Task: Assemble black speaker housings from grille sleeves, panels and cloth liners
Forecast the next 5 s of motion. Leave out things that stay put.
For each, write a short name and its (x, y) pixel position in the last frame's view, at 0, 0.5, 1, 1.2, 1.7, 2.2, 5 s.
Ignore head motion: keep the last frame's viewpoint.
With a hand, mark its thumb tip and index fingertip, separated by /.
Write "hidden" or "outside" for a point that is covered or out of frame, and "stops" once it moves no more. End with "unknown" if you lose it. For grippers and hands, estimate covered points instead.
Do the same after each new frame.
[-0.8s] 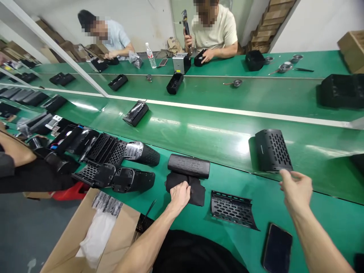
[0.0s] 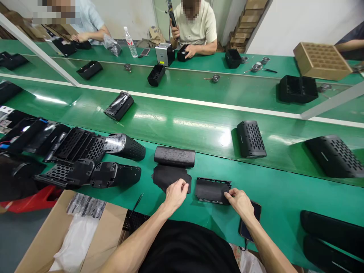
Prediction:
curved black grille panel: (213, 190) (213, 191) (207, 189) (202, 188) (197, 189) (192, 187) (211, 190)
black cloth liner: (213, 192) (213, 194) (207, 190) (202, 190) (195, 192) (188, 189) hidden
left hand: (186, 185)/(187, 188) (201, 194)/(196, 190) (189, 182)/(187, 187) (182, 183)/(181, 185) (171, 186)/(171, 186) (162, 182)/(164, 183) (162, 174)/(194, 143)
right hand: (226, 192)/(229, 195) (229, 192)/(231, 192) (225, 186)/(226, 183) (221, 182)/(221, 178) (216, 181)/(217, 178) (210, 179)/(210, 177) (213, 180)/(212, 125)

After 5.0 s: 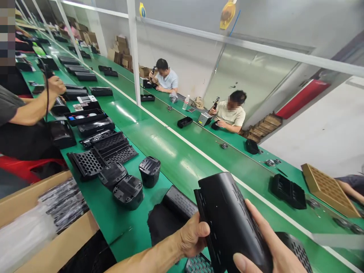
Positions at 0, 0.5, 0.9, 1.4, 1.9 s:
smooth black speaker housing: (233, 224) (223, 235) (235, 245) outside (248, 266)
left hand: (212, 231)/(231, 214) (211, 235)/(231, 218) (221, 237)/(224, 206) (219, 249)/(227, 187) (211, 249)/(221, 229)
right hand: (240, 263)/(245, 205) (225, 262)/(237, 208) outside/(288, 254) outside outside/(264, 254)

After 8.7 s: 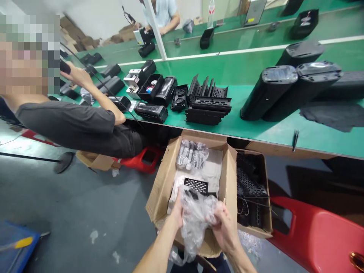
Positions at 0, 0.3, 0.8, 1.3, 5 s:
bunch of clear plastic bags: (195, 224) (192, 234) (163, 234) (165, 238) (187, 248)
plastic-wrapped black grille panel: (200, 205) (199, 223) (185, 208) (193, 216) hidden
right hand: (213, 207)/(214, 212) (216, 242)/(214, 231) (191, 200)/(189, 201) (193, 206)/(195, 210) (197, 200)/(196, 203)

